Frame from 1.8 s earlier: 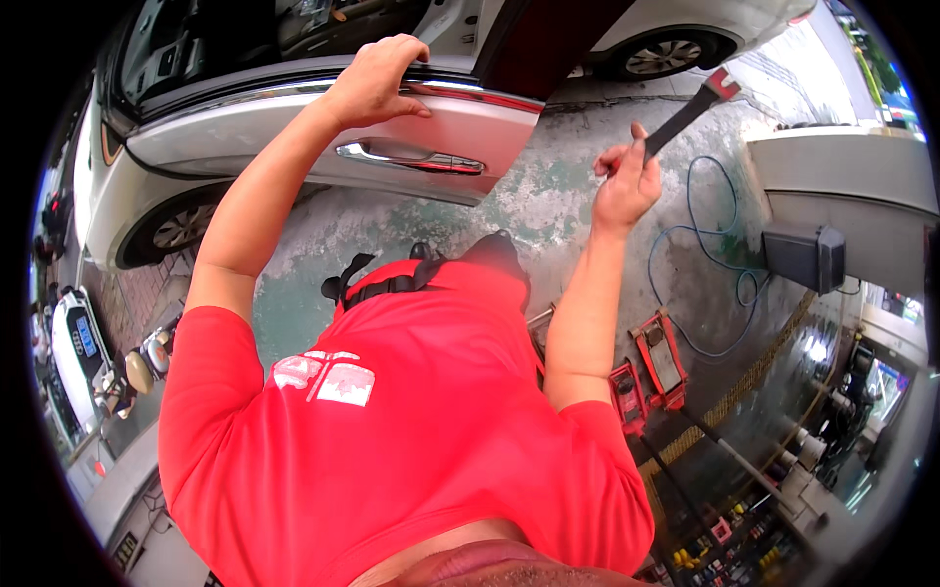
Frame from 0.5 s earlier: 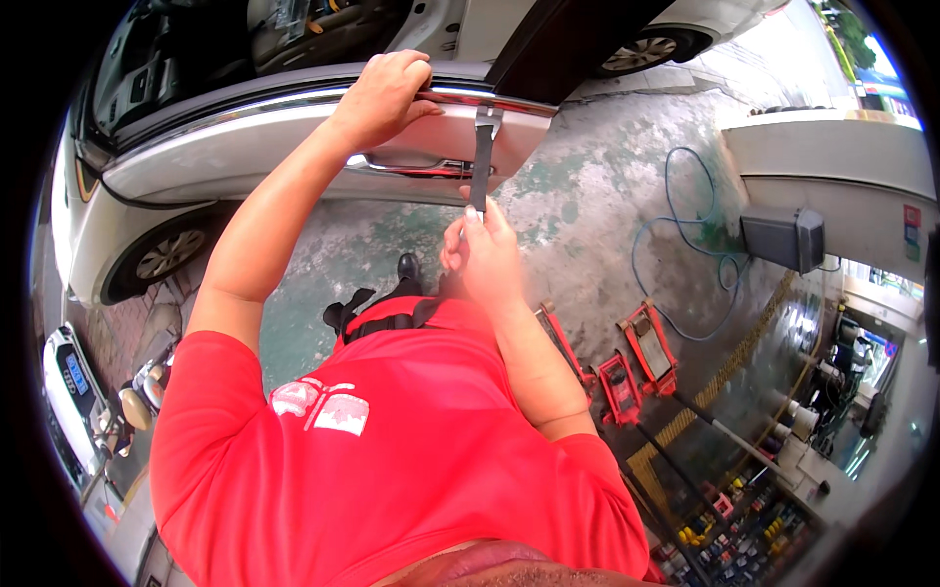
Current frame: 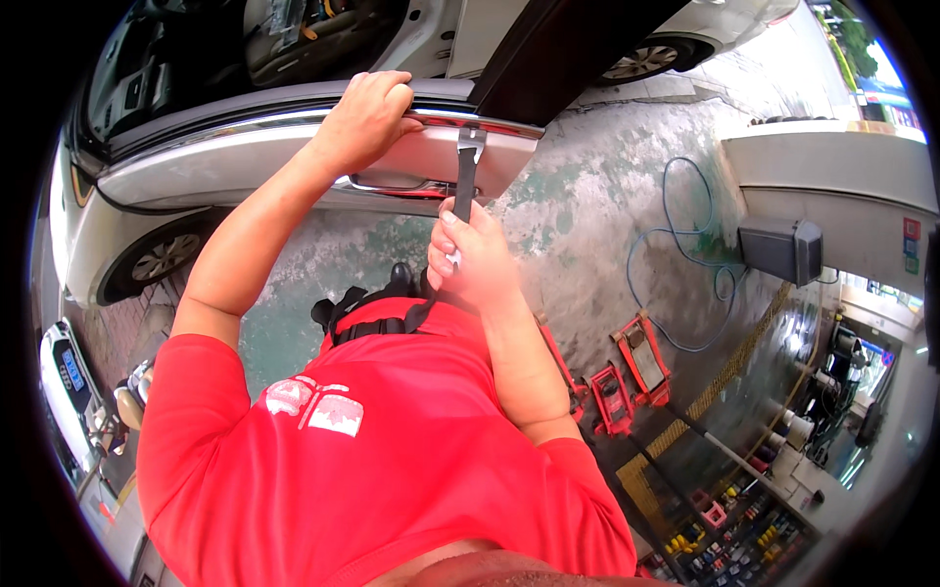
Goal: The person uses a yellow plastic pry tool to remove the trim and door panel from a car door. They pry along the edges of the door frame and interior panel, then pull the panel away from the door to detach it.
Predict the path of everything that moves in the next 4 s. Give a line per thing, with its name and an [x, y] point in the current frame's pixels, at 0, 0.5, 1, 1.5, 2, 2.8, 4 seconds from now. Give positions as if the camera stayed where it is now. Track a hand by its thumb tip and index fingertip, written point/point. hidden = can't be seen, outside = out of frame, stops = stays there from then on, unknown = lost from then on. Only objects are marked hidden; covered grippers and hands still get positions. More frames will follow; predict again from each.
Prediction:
silver car door: [316, 154] [325, 135] [322, 137] [338, 128] [357, 114] [335, 128] [341, 126]
black flat pry tool: [466, 183] [465, 179] [465, 187] [465, 194] [469, 204] [470, 186] [469, 198]
left hand: [413, 123]/[401, 101] [405, 133]/[397, 105] [412, 136]/[398, 108] [410, 141]/[403, 110] [424, 146]/[413, 113] stops
right hand: [447, 212]/[441, 208] [455, 208]/[442, 219] [442, 226]/[442, 224] [442, 233]/[444, 231] [446, 242]/[447, 236] [457, 223]/[437, 217] [441, 237]/[441, 233]

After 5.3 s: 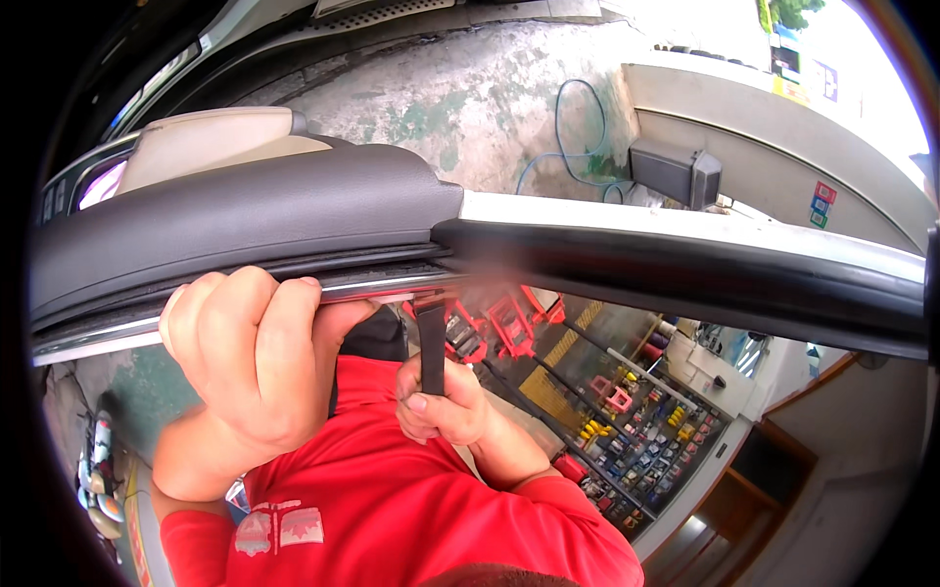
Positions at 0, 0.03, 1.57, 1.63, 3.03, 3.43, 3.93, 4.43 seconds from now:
silver car door: [279, 242] [280, 243] [126, 264] [119, 266] hidden hidden hidden hidden
black flat pry tool: [432, 349] [431, 348] [493, 395] [488, 390] hidden outside hidden hidden
left hand: [354, 299]/[302, 275] [351, 298]/[302, 274] [325, 319]/[324, 262] [327, 318]/[321, 258] unknown
right hand: [414, 400]/[407, 399] [414, 399]/[408, 397] [438, 440]/[441, 376] [420, 423]/[439, 348] unknown

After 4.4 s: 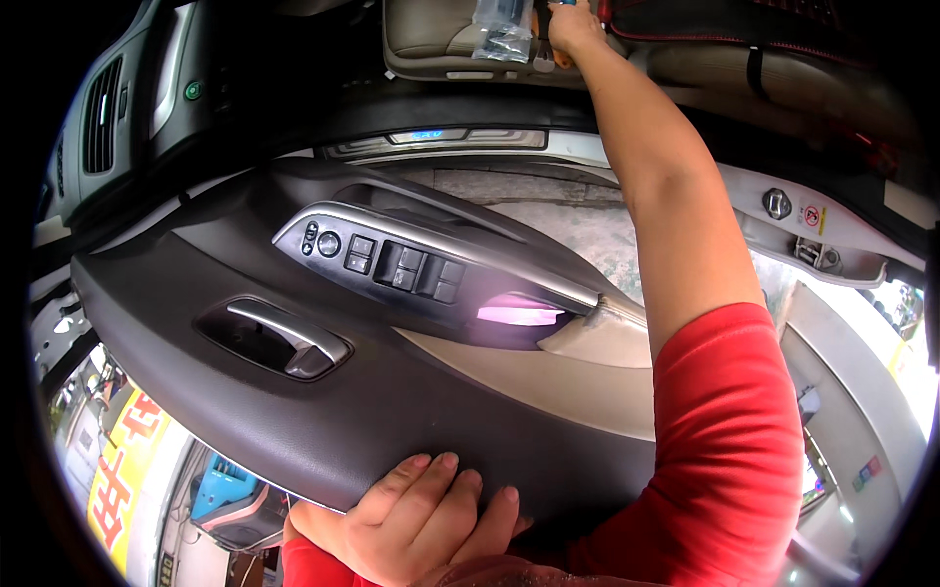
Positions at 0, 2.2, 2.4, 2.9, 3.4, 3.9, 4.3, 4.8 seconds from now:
silver car door: [389, 360] [625, 382] [694, 417] [707, 424] [711, 417] stops
blue-handled screwdriver: [566, 4] [817, 537] [818, 524] [835, 492] [827, 509] [814, 493] [796, 485] [779, 513]
left hand: [520, 518]/[508, 498] [517, 380]/[551, 313] [633, 442]/[704, 429] [671, 469]/[703, 463] [677, 477]/[691, 471] stops
right hand: [556, 18]/[557, 9] [821, 582]/[835, 562] [833, 554]/[848, 542] [858, 508]/[881, 479] [827, 548]/[851, 501] [811, 516]/[832, 468] [786, 498]/[800, 475] [742, 528]/[773, 490]

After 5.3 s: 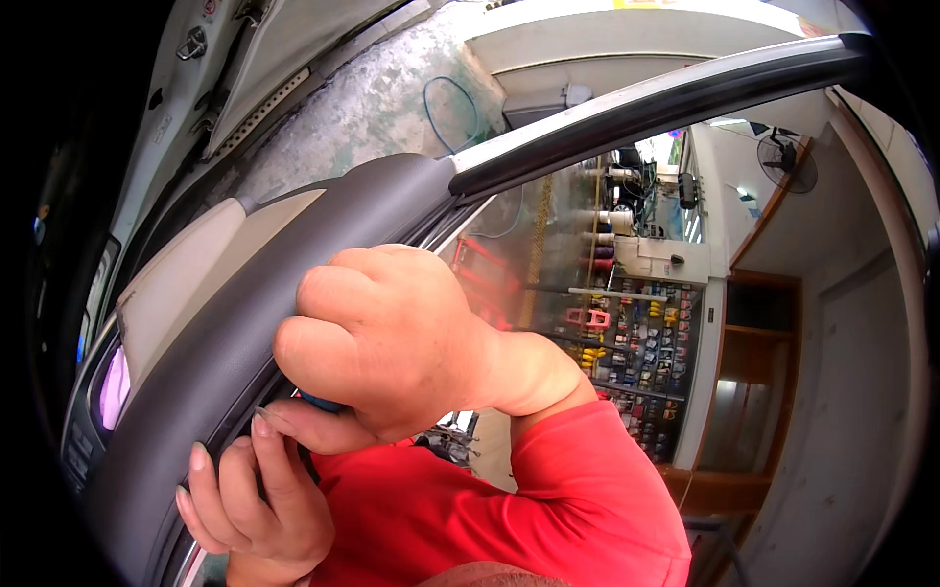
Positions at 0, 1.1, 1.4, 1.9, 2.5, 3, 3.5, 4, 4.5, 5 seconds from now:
silver car door: [242, 330] [242, 330] [242, 330] [242, 330] [242, 330] [242, 330] [242, 330] [242, 330] [290, 461] [300, 407]
blue-handled screwdriver: [320, 401] [395, 283] [415, 255] [416, 257] [417, 260] [411, 267] hidden hidden hidden [362, 262]
left hand: [266, 425]/[252, 419] [273, 429]/[244, 416] [280, 413]/[250, 405] [287, 376]/[265, 363] [301, 400]/[289, 408] [317, 391]/[285, 387] [317, 392]/[289, 385] [297, 380]/[283, 385] [360, 359]/[306, 279] [347, 294]/[297, 285]
right hand: [296, 404]/[330, 356] [286, 368]/[326, 353] [278, 362]/[325, 353] [278, 372]/[342, 354] [294, 401]/[311, 350] [291, 383]/[326, 366] [285, 380]/[327, 354] [278, 382]/[329, 353] [340, 284]/[375, 276] [484, 163]/[465, 165]

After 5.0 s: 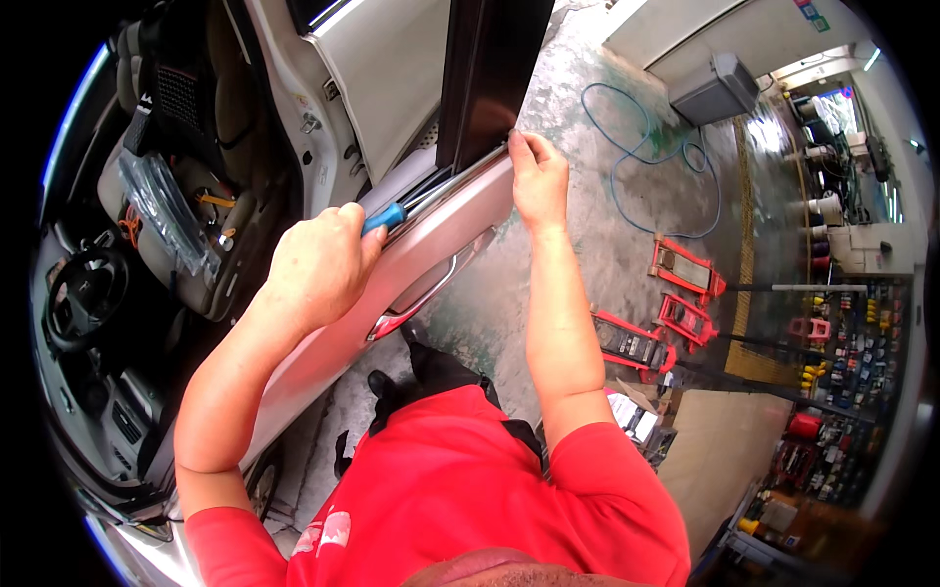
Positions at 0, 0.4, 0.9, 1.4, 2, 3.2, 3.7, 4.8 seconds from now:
silver car door: [345, 316] [345, 316] [345, 316] [345, 316] [345, 316] [343, 301] [372, 263] [363, 261]
blue-handled screwdriver: [386, 219] [389, 220] [394, 218] [392, 213] [386, 205] [394, 219] [406, 224] [411, 220]
left hand: [373, 237]/[344, 233] [381, 245]/[370, 220] [377, 246]/[379, 211] [375, 240]/[384, 208] [368, 225]/[384, 200] [370, 246]/[390, 208] [377, 272]/[393, 219] [381, 267]/[395, 218]
right hand: [515, 134]/[511, 142] [518, 136]/[517, 147] [529, 133]/[519, 138] [488, 164]/[500, 153] [381, 271]/[367, 257] [424, 250]/[436, 231] [543, 149]/[536, 157] [549, 146]/[534, 154]

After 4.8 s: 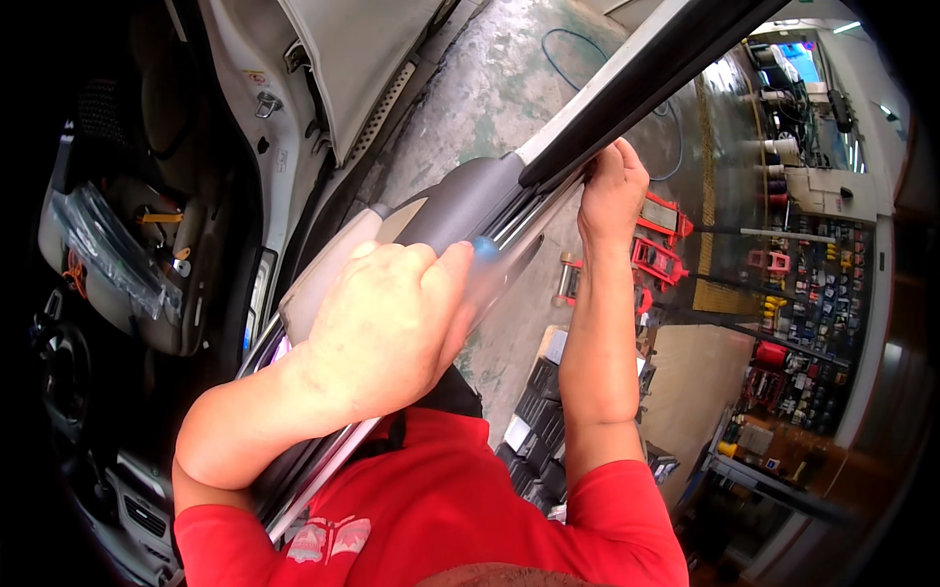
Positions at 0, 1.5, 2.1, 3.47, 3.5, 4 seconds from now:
silver car door: [397, 293] [403, 274] [403, 274] [395, 347] [396, 348] [415, 359]
blue-handled screwdriver: [482, 251] [455, 267] [490, 231] [460, 220] [459, 212] [444, 244]
left hand: [446, 314]/[465, 253] [418, 328]/[429, 264] [442, 299]/[450, 252] [380, 249]/[409, 216] [378, 243]/[409, 210] [388, 281]/[409, 246]
right hand: [601, 135]/[581, 141] [600, 134]/[580, 140] [605, 134]/[583, 134] [591, 122]/[572, 124] stops

